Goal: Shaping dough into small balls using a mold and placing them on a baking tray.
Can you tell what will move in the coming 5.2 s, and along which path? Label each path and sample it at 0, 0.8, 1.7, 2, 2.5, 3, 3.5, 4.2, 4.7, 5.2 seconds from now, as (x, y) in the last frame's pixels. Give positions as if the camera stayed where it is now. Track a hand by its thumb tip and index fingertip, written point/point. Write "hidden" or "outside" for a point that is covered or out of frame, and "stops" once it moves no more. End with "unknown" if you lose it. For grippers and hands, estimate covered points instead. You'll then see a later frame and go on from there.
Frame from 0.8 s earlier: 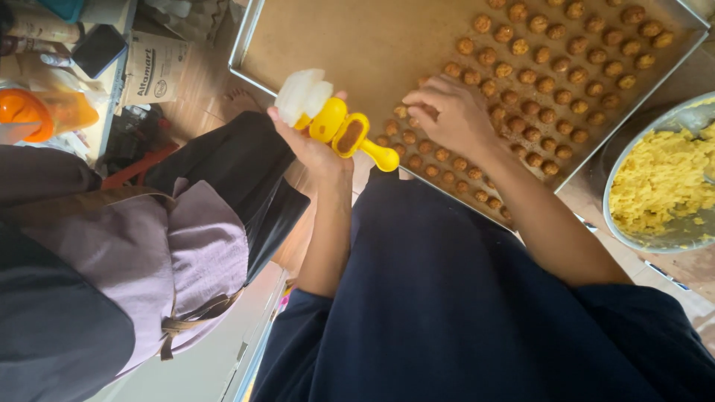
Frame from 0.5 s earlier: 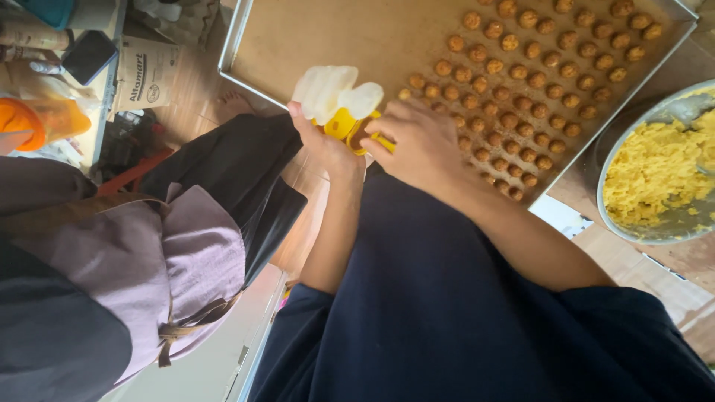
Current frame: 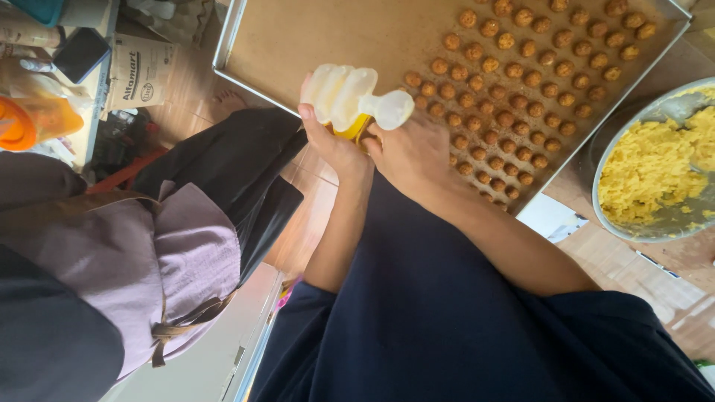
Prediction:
yellow plastic ball mold with translucent lid: (350, 116) (311, 125) (307, 124) (307, 124) (306, 122) (323, 146) (320, 118) (288, 17) outside outside
left hand: (300, 109)/(312, 74) (258, 123)/(274, 91) (254, 122)/(270, 92) (254, 122)/(273, 92) (254, 121)/(272, 93) (267, 151)/(298, 116) (260, 107)/(298, 76) outside outside outside
right hand: (366, 142)/(372, 131) (396, 90)/(402, 91) (392, 94)/(390, 89) (405, 95)/(387, 90) (401, 91)/(394, 82) (391, 102)/(397, 93) outside outside outside outside

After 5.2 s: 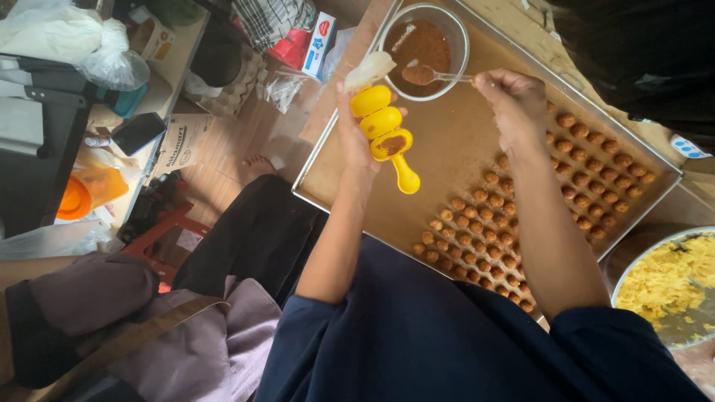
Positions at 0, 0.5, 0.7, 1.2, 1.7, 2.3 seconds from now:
yellow plastic ball mold with translucent lid: (381, 123) (394, 132) (395, 134) (367, 144) (370, 144) (382, 140)
small clear plastic spoon: (440, 76) (420, 99) (416, 113) (432, 46) (436, 85) (430, 116)
left hand: (337, 87)/(377, 84) (352, 90)/(394, 88) (354, 93)/(396, 92) (326, 111)/(363, 106) (329, 111)/(365, 106) (342, 104)/(381, 103)
right hand: (477, 79)/(475, 81) (451, 100)/(451, 101) (451, 117)/(455, 114) (456, 54)/(457, 53) (469, 90)/(468, 89) (467, 122)/(464, 122)

